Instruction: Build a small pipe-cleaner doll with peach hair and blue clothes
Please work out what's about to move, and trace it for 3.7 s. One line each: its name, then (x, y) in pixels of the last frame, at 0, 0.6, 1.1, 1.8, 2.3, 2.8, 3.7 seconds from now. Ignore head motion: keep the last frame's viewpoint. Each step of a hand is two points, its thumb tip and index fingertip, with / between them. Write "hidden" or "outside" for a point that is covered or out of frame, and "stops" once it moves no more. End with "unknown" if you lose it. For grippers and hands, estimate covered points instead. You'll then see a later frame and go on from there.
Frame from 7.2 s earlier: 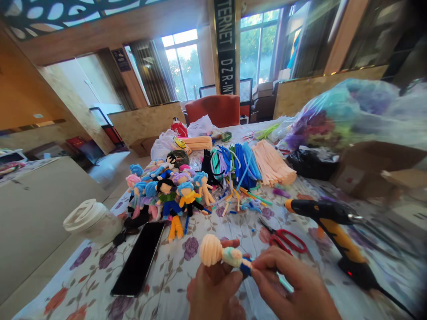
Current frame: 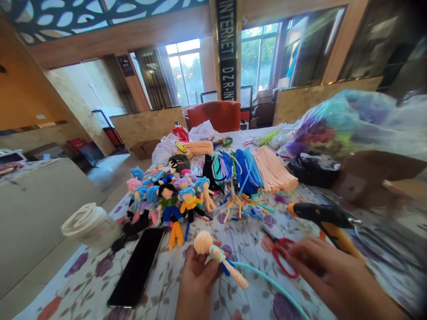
pipe-cleaner doll with peach head, mint top and blue shorts: (217, 254) (213, 261) (226, 263) (227, 265) (226, 263) stops
left hand: (219, 256)/(207, 240) (211, 264)/(199, 245) (230, 265)/(203, 241) (236, 268)/(204, 242) (234, 263)/(204, 241) (235, 266)/(206, 240) (234, 261)/(209, 238)
right hand: (277, 252)/(278, 258) (243, 229)/(243, 236) (263, 274)/(258, 282) (254, 272)/(253, 281) (253, 273)/(252, 281) (257, 275)/(255, 284) (257, 286)/(250, 286)

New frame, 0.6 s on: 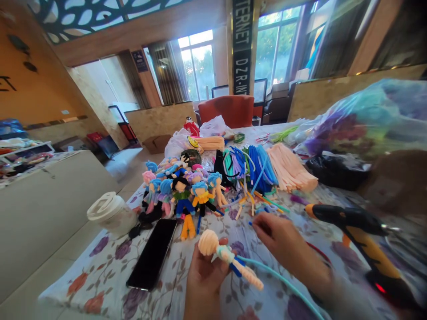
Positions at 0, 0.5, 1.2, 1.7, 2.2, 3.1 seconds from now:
pipe-cleaner doll with peach head, mint top and blue shorts: (225, 254) (239, 258) (241, 260) (240, 257) stops
left hand: (226, 258)/(212, 238) (246, 260)/(216, 235) (252, 263)/(218, 236) (250, 259)/(219, 234) (251, 261)/(220, 233) (250, 257)/(222, 232)
right hand: (257, 226)/(257, 233) (282, 273)/(277, 279) (271, 269)/(271, 278) (270, 270)/(269, 278) (274, 272)/(273, 282) (276, 284)/(268, 283)

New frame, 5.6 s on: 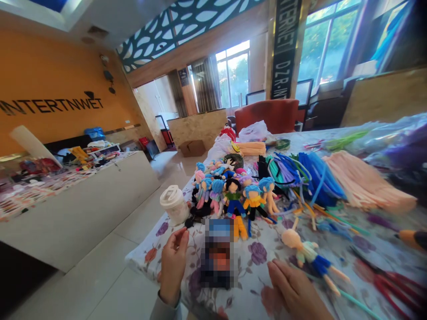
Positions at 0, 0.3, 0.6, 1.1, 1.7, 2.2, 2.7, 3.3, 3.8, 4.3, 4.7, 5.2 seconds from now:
left hand: (187, 232)/(186, 230) (183, 233)/(181, 228) (183, 236)/(183, 229) (183, 235)/(179, 228) (186, 237)/(183, 231) (189, 237)/(186, 231) (194, 239)/(191, 233) (238, 264)/(238, 259) (282, 269)/(288, 275) (267, 252)/(274, 275) (296, 271)/(300, 294) (290, 274)/(281, 267)

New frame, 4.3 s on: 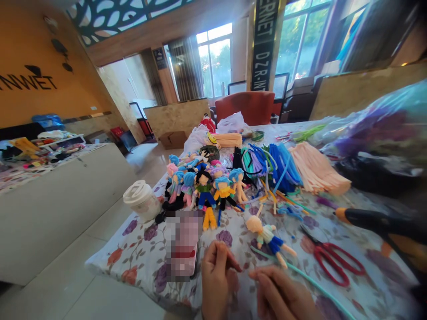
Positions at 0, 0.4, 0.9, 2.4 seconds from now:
pipe-cleaner doll with peach head, mint top and blue shorts: (266, 235) (266, 235) (266, 235) (257, 248)
left hand: (226, 243)/(231, 263) (249, 257)/(252, 277) (246, 260)/(240, 254) (259, 254)/(255, 240)
right hand: (257, 274)/(247, 280) (268, 265)/(273, 289) (307, 253)/(306, 253) (287, 272)/(281, 274)

